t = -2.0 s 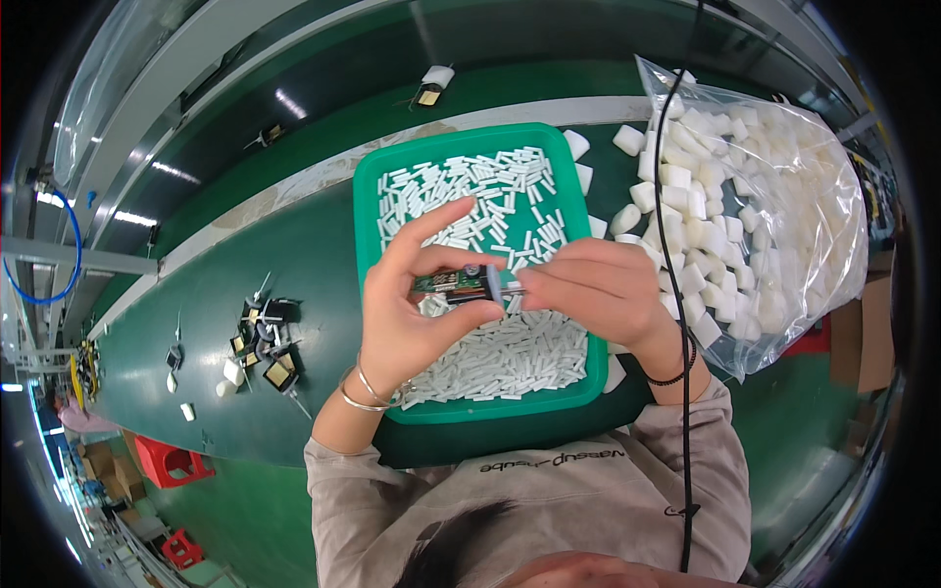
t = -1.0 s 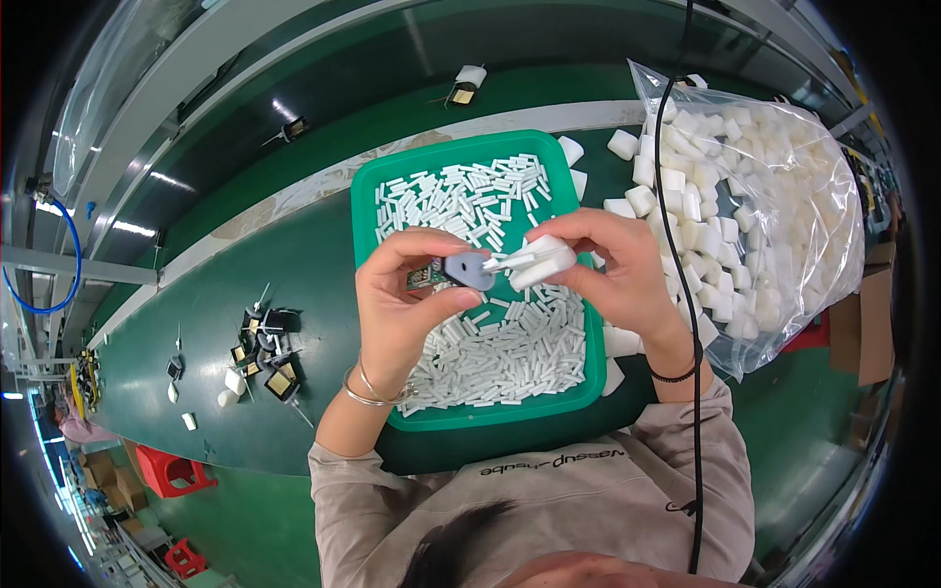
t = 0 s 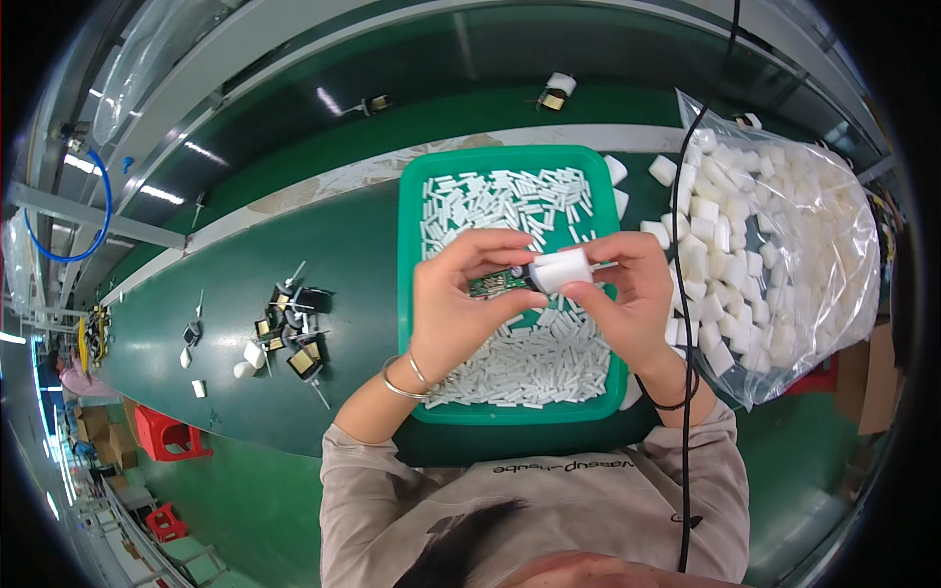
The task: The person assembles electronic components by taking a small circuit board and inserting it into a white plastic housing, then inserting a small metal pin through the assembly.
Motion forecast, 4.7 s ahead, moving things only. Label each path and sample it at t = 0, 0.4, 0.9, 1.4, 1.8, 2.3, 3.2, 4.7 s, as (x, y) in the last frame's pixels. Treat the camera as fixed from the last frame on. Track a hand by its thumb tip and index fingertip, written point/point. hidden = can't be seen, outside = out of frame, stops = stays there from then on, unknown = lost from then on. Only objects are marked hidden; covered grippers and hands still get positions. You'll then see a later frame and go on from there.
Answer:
circuit board module with gray cap: (501, 279) (358, 132) (368, 121) stops
white foam sleeve: (560, 270) (385, 130) (367, 109) stops
circuit board module with gray cap: (375, 104) (375, 104) (410, 80) (541, 95) (511, 234) (521, 271) (532, 220) (519, 284)
white foam sleeve: hidden hidden hidden hidden hidden hidden (647, 221) (583, 284)
small white tube: hidden hidden hidden (544, 286) (573, 274) (556, 281) hidden hidden
left hand: (541, 294)/(524, 236) (380, 141)/(369, 133) (406, 101)/(404, 78) (448, 185)/(429, 147) (480, 260)/(456, 215) (540, 295)/(530, 250) (487, 239)/(480, 207) (552, 310)/(536, 263)
right hand: (564, 286)/(594, 242) (555, 267)/(555, 230) (537, 354)/(529, 327) (549, 288)/(546, 276) (583, 283)/(577, 262) (574, 284)/(579, 267) (661, 227)/(652, 216) (569, 312)/(612, 280)

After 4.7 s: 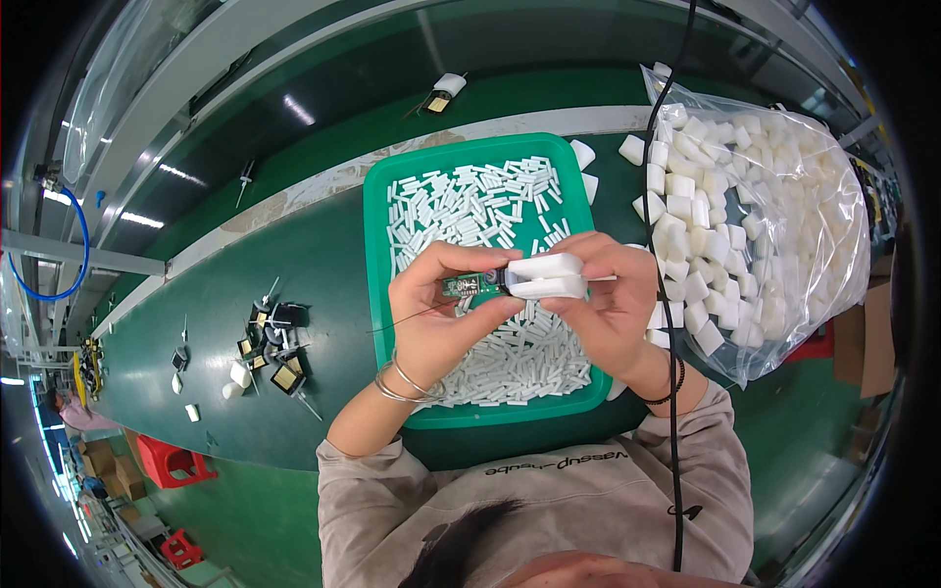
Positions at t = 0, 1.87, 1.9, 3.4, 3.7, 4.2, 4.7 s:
circuit board module with gray cap: (475, 284) (373, 121) stops
white foam sleeve: (545, 276) hidden hidden (392, 103) stops
circuit board module with gray cap: (247, 173) (279, 118) (290, 105) (464, 279) (483, 291) (488, 273) (466, 243)
small white tube: hidden hidden hidden (529, 272) (523, 287) (516, 290) hidden
left hand: (521, 305)/(499, 258) (304, 122)/(290, 114) (310, 108)/(298, 99) (492, 304)/(482, 252) (513, 312)/(500, 262) (507, 304)/(493, 251) (468, 261)/(449, 217)
right hand: (538, 306)/(579, 269) (516, 346)/(517, 335) (515, 344)/(519, 333) (542, 282)/(541, 260) (547, 290)/(549, 271) (546, 293)/(540, 279) (649, 197)/(666, 189)

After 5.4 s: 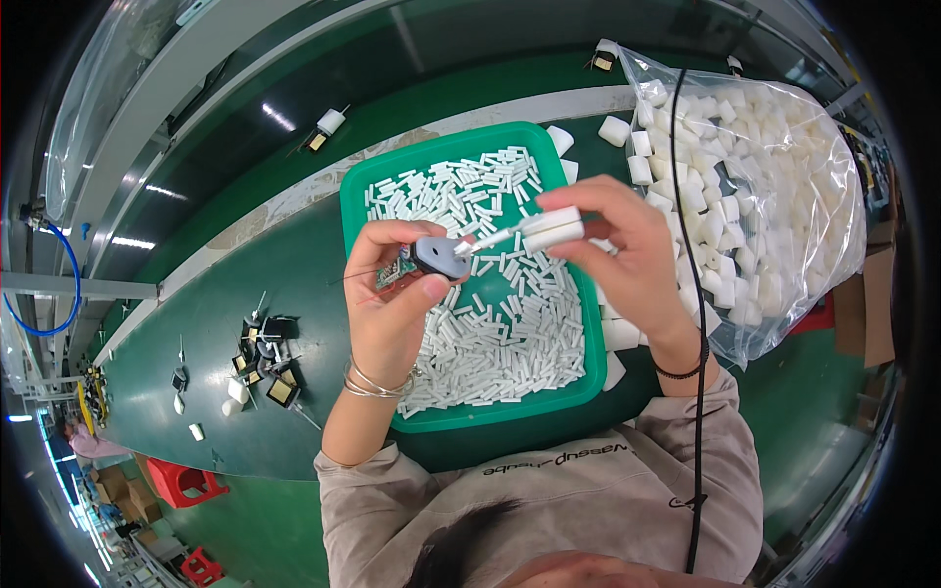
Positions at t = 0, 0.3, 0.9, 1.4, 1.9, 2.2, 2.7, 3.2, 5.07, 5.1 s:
circuit board module with gray cap: (426, 260) (444, 288) (470, 294) (456, 268) (195, 230) (280, 176) stops
white foam sleeve: (551, 229) (525, 278) (534, 264) (518, 254) (197, 212) (282, 155) stops
circuit board module with gray cap: hidden hidden hidden hidden hidden hidden (250, 325) (299, 242) (432, 291) (434, 293)
left hand: (440, 277)/(415, 229) (480, 311)/(448, 260) (510, 314)/(477, 246) (490, 286)/(473, 238) (207, 192)/(201, 213) (228, 234)/(212, 227) (255, 316)/(235, 310) (267, 221)/(297, 191) (487, 300)/(471, 261) (488, 301)/(472, 262)
right hand: (558, 242)/(551, 192) (538, 292)/(531, 234) (549, 281)/(553, 215) (515, 287)/(527, 219) (504, 351)/(484, 313) (512, 350)/(493, 327) (524, 320)/(517, 296) (512, 298)/(505, 285) (528, 280)/(522, 262) (530, 280)/(524, 263)

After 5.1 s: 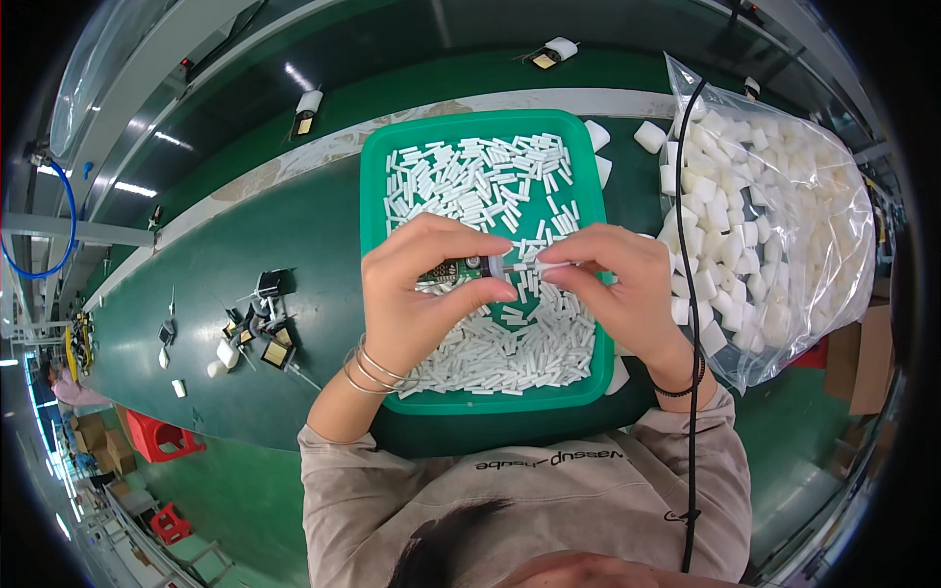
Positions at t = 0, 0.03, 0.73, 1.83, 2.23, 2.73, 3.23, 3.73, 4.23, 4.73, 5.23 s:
circuit board module with gray cap: (463, 268) (465, 271) (386, 201) (308, 203) (291, 205) stops
circuit board module with gray cap: (271, 282) (271, 282) (271, 282) (329, 213) (418, 223) (416, 220) (476, 268) (470, 262) (321, 220) (330, 226) (330, 226)
circuit board module with gray cap: hidden hidden hidden hidden hidden hidden hidden hidden hidden (258, 307) (235, 290)
small white tube: hidden hidden hidden hidden (542, 257) (542, 251) (543, 255) (526, 273) hidden hidden hidden
left hand: (512, 285)/(503, 242) (513, 287)/(504, 243) (425, 188)/(419, 175) (365, 235)/(317, 215) (458, 251)/(408, 215) (448, 243)/(411, 206) (505, 333)/(502, 201) (516, 289)/(501, 242) (338, 211)/(333, 206) (271, 298)/(251, 289) (257, 278)/(230, 270)
right hand: (555, 271)/(553, 252) (557, 271)/(554, 253) (526, 260)/(523, 205) (545, 263)/(547, 269) (558, 263)/(545, 245) (562, 258)/(550, 240) (558, 259)/(558, 242) (559, 277)/(555, 264) (522, 319)/(513, 278) (524, 333)/(526, 323) (510, 321)/(511, 307)

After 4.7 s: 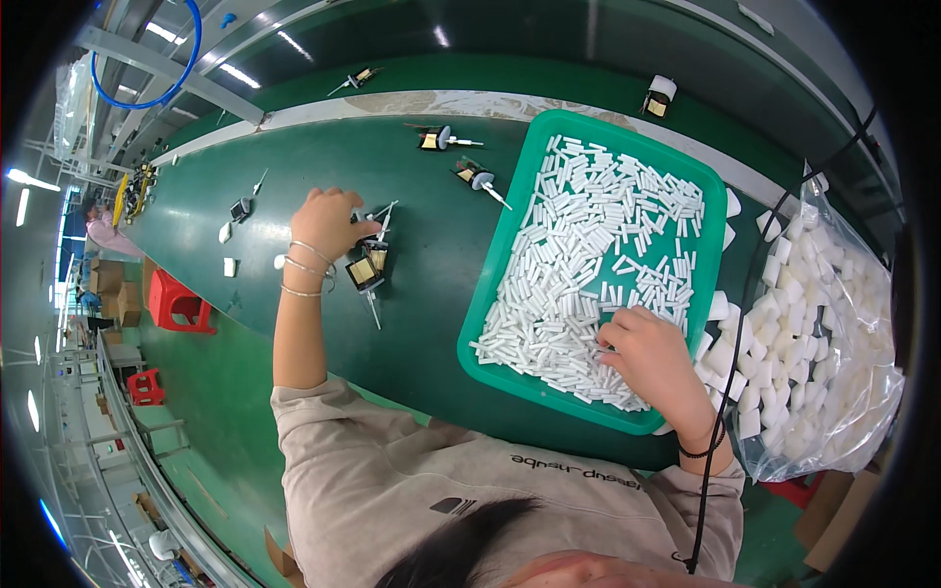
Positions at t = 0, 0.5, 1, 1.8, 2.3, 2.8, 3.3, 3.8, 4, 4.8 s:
circuit board module with gray cap: (357, 220) (348, 193) (591, 262) (623, 302) (578, 301) (404, 154) stops
circuit board module with gray cap: hidden hidden hidden hidden hidden (344, 245) (330, 197) (562, 166) (625, 207) (635, 259)
small white tube: hidden (613, 326) (674, 300) (640, 306) hidden hidden hidden hidden hidden hidden
left hand: (374, 218)/(355, 201) (374, 192)/(351, 172) (600, 298)/(610, 245) (615, 319)/(634, 282) (589, 326)/(602, 289) (374, 172)/(356, 160) (338, 211)/(314, 199) (565, 196)/(579, 151) (632, 239)/(638, 197) (661, 307)/(654, 255)
right hand: (609, 349)/(615, 341) (616, 332)/(621, 320) (678, 308)/(677, 283) (656, 313)/(670, 297) (619, 341)/(622, 312) (622, 342)/(624, 308) (622, 330)/(629, 317) (659, 310)/(660, 291) (670, 311)/(675, 288) (666, 310)/(690, 291)

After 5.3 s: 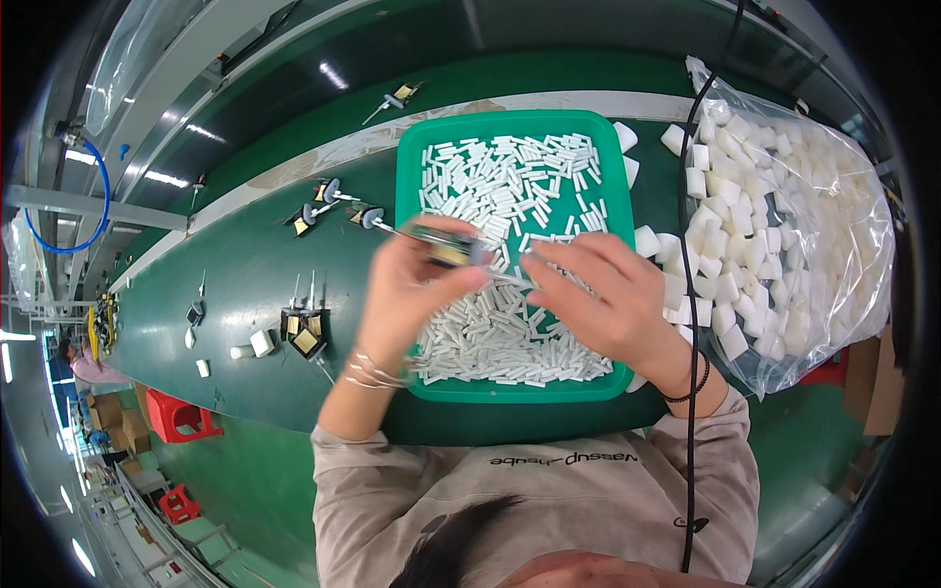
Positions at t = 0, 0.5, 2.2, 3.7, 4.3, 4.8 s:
circuit board module with gray cap: (445, 247) hidden (303, 255) stops
circuit board module with gray cap: (400, 96) (400, 96) (495, 256) (486, 236) (496, 239) (494, 255)
white foam sleeve: hidden hidden hidden (563, 224) (575, 238) (566, 259)
left hand: (485, 267)/(465, 232) (364, 135)/(345, 126) (538, 280)/(516, 237) (508, 255)/(488, 205) (512, 258)/(485, 213) (540, 284)/(516, 235)
right hand: (549, 290)/(546, 258) (571, 317)/(573, 283) (574, 261)/(574, 248) (582, 235)/(588, 184) (580, 255)/(594, 217) (554, 284)/(591, 246)

